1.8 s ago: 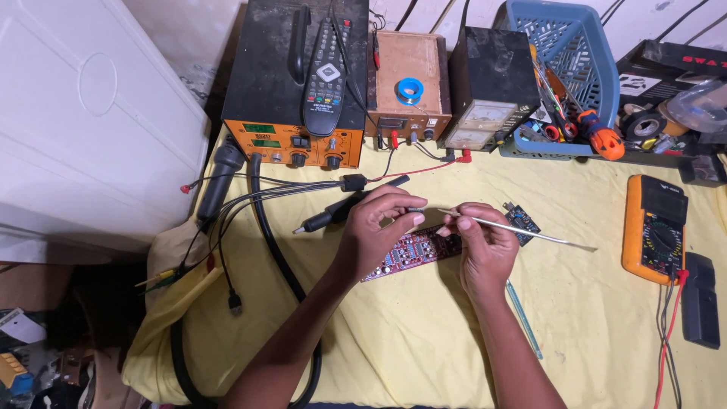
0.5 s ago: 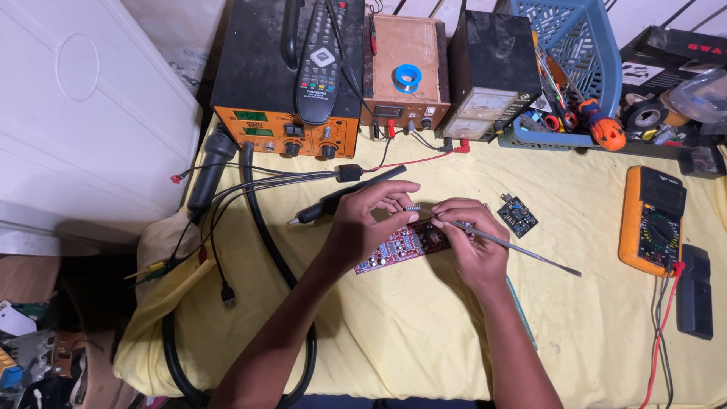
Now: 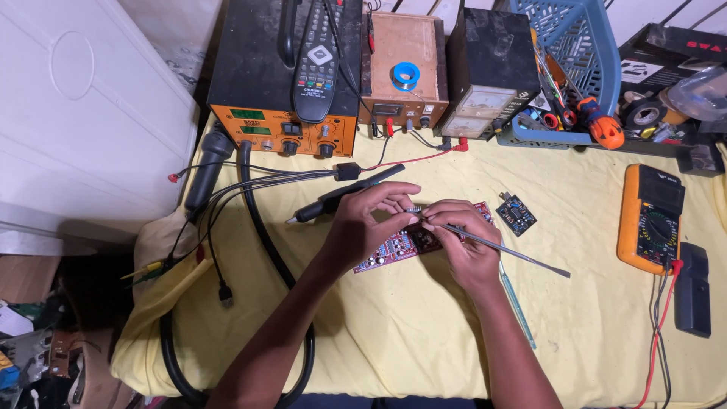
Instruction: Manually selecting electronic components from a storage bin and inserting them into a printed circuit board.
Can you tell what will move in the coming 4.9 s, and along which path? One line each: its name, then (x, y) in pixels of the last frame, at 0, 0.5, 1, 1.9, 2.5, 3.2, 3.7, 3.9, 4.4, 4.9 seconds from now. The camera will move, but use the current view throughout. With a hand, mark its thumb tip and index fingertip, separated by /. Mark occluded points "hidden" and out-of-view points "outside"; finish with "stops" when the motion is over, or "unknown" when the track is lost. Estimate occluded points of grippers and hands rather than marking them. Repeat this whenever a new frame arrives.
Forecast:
metal spudger tool: (493, 244) (500, 243) (503, 240) (497, 241) (502, 221) stops
right hand: (426, 220)/(430, 220) (433, 219)/(439, 219) (436, 217)/(443, 216) (432, 219)/(436, 218) (438, 217)/(449, 212) stops

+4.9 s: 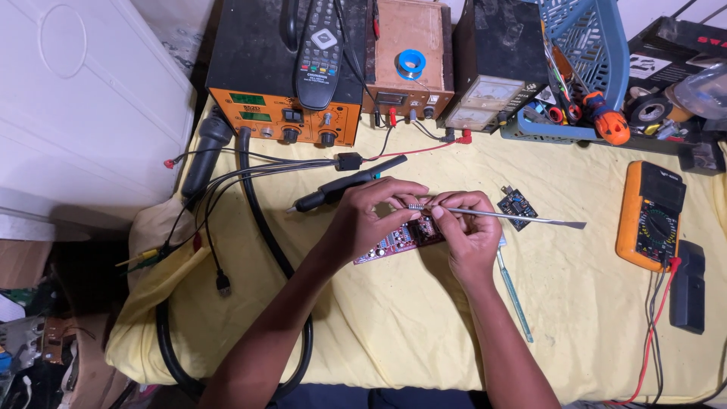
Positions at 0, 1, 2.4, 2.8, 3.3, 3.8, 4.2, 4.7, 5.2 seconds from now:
small black IC chip: (416, 207) (414, 206) (411, 202) (407, 186) (417, 197) (420, 204) stops
metal spudger tool: (503, 216) (496, 225) (498, 241) (506, 238) (484, 251) (488, 255) stops
left hand: (419, 213)/(427, 189) (416, 211)/(430, 188) (414, 208)/(426, 186) (411, 193)/(415, 177) (413, 194)/(419, 180) (425, 213)/(421, 195) stops
right hand: (436, 208)/(447, 204) (423, 212)/(434, 209) (434, 203)/(439, 205) (450, 199)/(458, 199) (426, 209)/(440, 214) (430, 212)/(447, 218) (428, 213)/(447, 218) (425, 216)/(442, 219) (424, 219)/(442, 222)

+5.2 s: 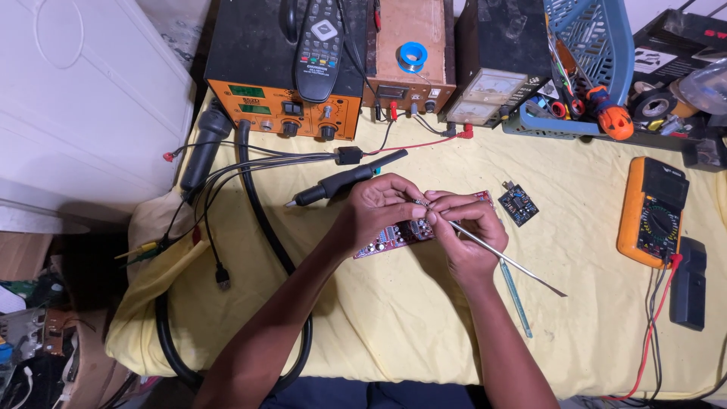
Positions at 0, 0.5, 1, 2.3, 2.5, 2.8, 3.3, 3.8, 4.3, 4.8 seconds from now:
metal spudger tool: (494, 250) (497, 241) (495, 240) (495, 236) (496, 236) (496, 237) (506, 236) (491, 256) (493, 252) (495, 242)
left hand: (423, 211)/(421, 195) (422, 211)/(421, 196) (424, 213)/(422, 197) (423, 212)/(422, 197) (423, 212)/(423, 197) (423, 212)/(423, 197) (425, 211)/(420, 194) (422, 208)/(413, 196) (419, 204)/(413, 186) (415, 199)/(413, 180)
right hand: (425, 214)/(443, 217) (428, 212)/(446, 214) (429, 211)/(447, 213) (432, 209)/(448, 212) (432, 209)/(448, 212) (431, 210)/(447, 211) (447, 201)/(464, 205) (428, 213)/(446, 218) (433, 208)/(449, 211) (437, 205)/(460, 209)

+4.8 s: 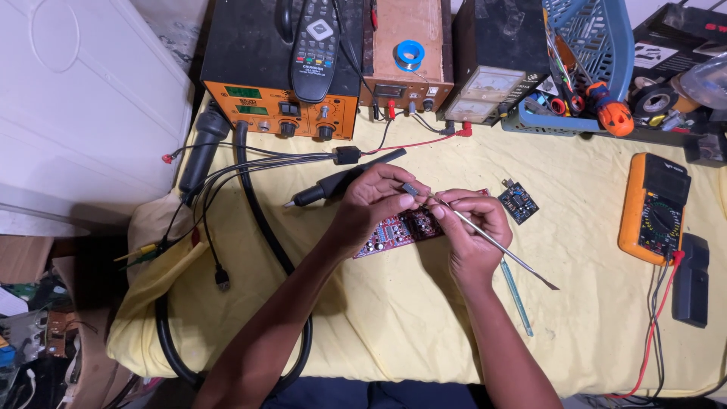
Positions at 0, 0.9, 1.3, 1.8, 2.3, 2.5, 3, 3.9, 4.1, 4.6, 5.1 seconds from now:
metal spudger tool: (493, 241) (482, 256) (482, 257) (466, 246) (469, 248) stops
right hand: (435, 204)/(458, 208) (427, 209)/(439, 208) stops

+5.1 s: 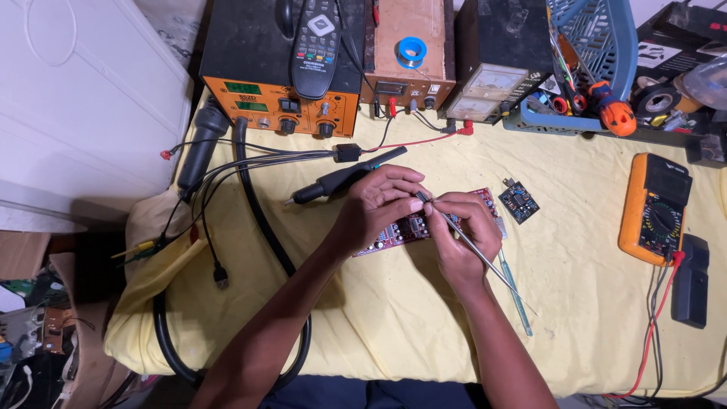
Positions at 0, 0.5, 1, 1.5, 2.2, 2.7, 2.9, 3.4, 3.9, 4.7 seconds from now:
small black IC chip: (423, 197) (423, 196) (423, 197) (423, 197) (423, 196) (420, 192) (412, 189) (410, 183) (411, 187) (414, 181)
metal spudger tool: (474, 249) (472, 247) (482, 255) (490, 245) (489, 240) (491, 249) (481, 239) (488, 231) (488, 232) (478, 241)
left hand: (421, 204)/(419, 176) (422, 204)/(419, 175) (421, 204)/(418, 174) (422, 205)/(420, 174) (422, 204)/(421, 174) (420, 201)/(418, 172) (411, 198)/(411, 180) (414, 192)/(413, 174) (415, 189)/(408, 182) (407, 178)/(406, 179)
right hand: (429, 204)/(437, 203) (431, 204)/(439, 203) (432, 203)/(440, 203) (433, 202)/(441, 201) (432, 202)/(442, 201) (438, 200)/(448, 198) (444, 198)/(455, 197) (443, 198)/(450, 187) (447, 198)/(461, 193) (432, 201)/(439, 200)

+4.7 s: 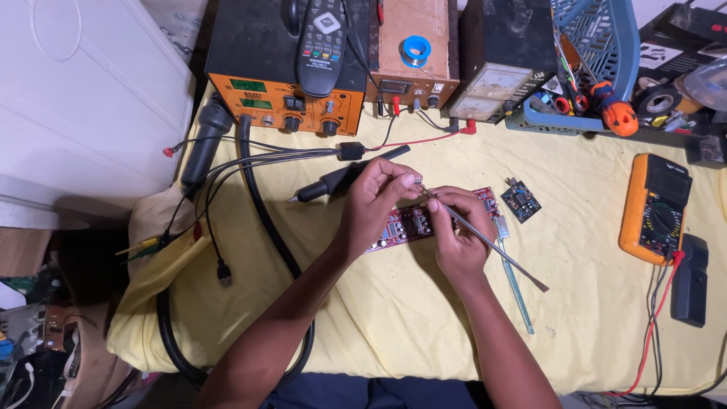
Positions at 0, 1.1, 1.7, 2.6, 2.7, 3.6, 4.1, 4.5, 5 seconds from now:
metal spudger tool: (483, 239) (588, 184) (556, 213) stops
translucent blue toothbrush: (511, 278) (511, 278) (518, 268) (438, 241) (432, 247) (430, 238) (429, 237) (424, 254) (442, 264)
left hand: (409, 176)/(409, 178) (407, 179)/(409, 171) (411, 185)/(407, 180) (404, 188)/(406, 172) (401, 185)/(402, 171) (420, 195)/(417, 182) (416, 192)/(413, 182) (404, 184)/(402, 173) (406, 186)/(414, 170)
right hand: (434, 200)/(441, 199) (567, 213)/(562, 240) (510, 256)/(517, 256) (444, 228)/(447, 191) (438, 236)/(440, 200) (431, 229)/(437, 194) (430, 230)/(436, 196) (425, 245)/(424, 210) (444, 255)/(448, 223)

